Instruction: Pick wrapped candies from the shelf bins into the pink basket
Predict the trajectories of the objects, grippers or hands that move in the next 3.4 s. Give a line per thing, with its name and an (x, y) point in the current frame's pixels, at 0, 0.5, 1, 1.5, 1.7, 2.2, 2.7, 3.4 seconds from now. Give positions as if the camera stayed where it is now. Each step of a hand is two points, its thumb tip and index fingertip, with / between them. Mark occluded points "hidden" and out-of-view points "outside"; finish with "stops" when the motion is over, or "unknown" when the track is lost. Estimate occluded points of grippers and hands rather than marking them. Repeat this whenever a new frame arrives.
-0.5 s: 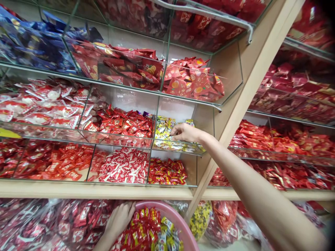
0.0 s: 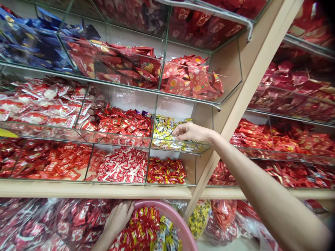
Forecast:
yellow wrapped candy: hidden hidden hidden (174, 136) (175, 136) (165, 229) (159, 247) hidden
pink basket of candies: (153, 235) (152, 237) outside outside outside outside stops
right hand: (176, 139)/(173, 136) (173, 145)/(171, 142) (174, 145)/(172, 142) (173, 147)/(174, 141) (176, 141)/(177, 137) (169, 240)/(169, 224) outside/(163, 249) outside/(160, 248)

